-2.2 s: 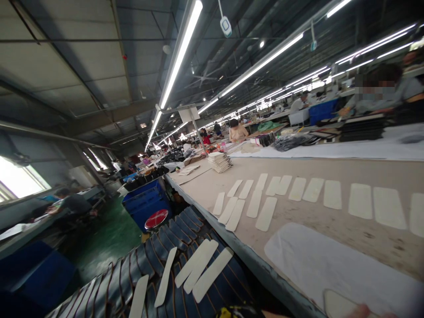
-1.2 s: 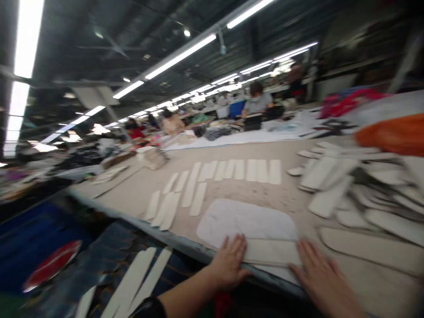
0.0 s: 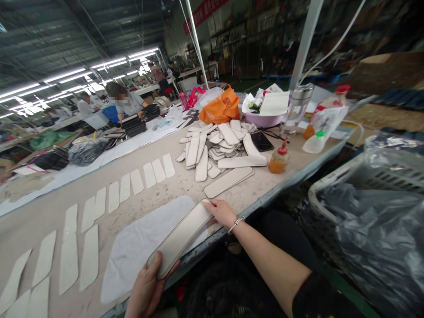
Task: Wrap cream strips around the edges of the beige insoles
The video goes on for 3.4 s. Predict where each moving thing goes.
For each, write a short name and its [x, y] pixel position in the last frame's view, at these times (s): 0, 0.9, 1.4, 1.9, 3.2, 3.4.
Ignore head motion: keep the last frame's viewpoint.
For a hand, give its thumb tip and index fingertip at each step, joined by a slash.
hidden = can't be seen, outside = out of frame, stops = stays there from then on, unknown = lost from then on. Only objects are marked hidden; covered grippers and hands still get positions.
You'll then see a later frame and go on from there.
beige insole: [180, 238] hidden hidden [162, 253] [188, 151] [188, 151]
cream strip: [180, 237] hidden hidden [161, 252] [187, 150] [187, 150]
beige insole: [227, 181] [227, 181] [227, 181] [227, 181] [218, 202] [185, 233]

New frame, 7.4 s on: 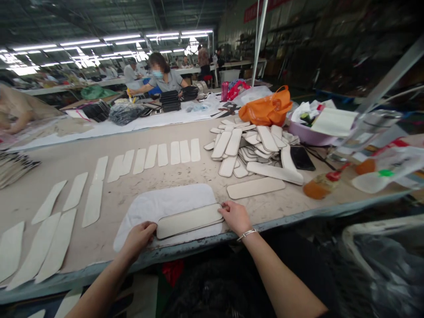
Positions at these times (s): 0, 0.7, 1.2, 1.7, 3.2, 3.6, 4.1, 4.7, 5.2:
beige insole: [191, 226] [182, 223] [191, 222] stops
left hand: [157, 225]/[158, 231] [157, 229]/[160, 230] [161, 222]/[160, 228] [162, 220]/[159, 227] [159, 229]/[163, 220] [160, 230]/[164, 224] [159, 237]/[163, 231] [159, 239]/[165, 233] [160, 225]/[162, 222]

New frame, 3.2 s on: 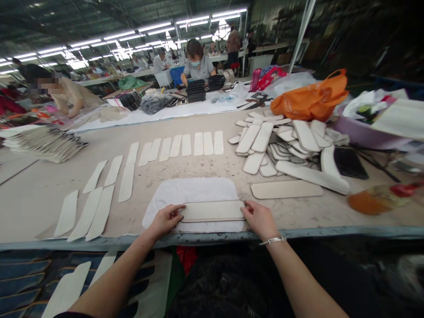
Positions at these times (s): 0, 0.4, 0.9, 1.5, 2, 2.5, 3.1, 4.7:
left hand: [181, 216]/[184, 208] [182, 217]/[185, 212] [181, 224]/[184, 219] [181, 225]/[186, 221] [182, 212]/[184, 210] [181, 210]/[182, 205] [183, 210]/[181, 207] unknown
right hand: [243, 208]/[242, 205] [244, 208]/[242, 208] [244, 209]/[241, 205] [244, 209]/[241, 204] [243, 209]/[241, 203] [244, 208]/[242, 202] [204, 228]/[209, 204] unknown

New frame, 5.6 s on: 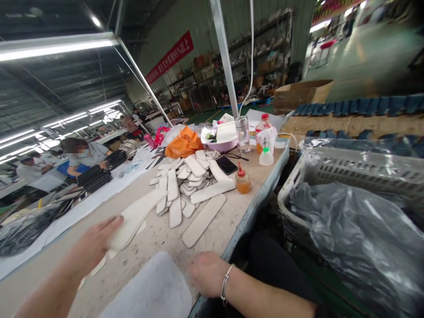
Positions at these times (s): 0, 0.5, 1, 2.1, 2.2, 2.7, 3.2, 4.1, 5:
beige insole: [204, 220] [208, 214] [190, 237] [152, 314] [153, 313] [155, 310] outside stops
cream strip: [138, 217] [138, 217] [138, 217] [138, 216] [138, 217] [135, 217] [138, 273] [148, 313] outside

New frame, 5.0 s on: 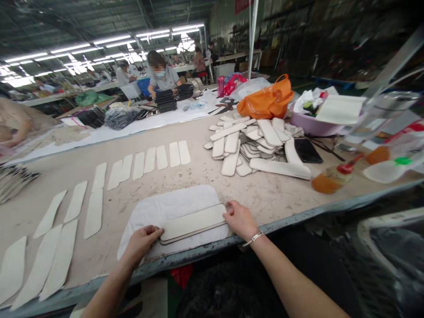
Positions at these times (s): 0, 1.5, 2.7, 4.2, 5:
left hand: [165, 228]/[161, 236] [166, 230]/[162, 235] [167, 244]/[172, 237] [164, 248]/[169, 242] [167, 250]/[171, 240]
right hand: [228, 214]/[226, 206] [227, 214]/[226, 201] [225, 216]/[225, 204] [225, 215]/[225, 204] [191, 247]/[193, 218]

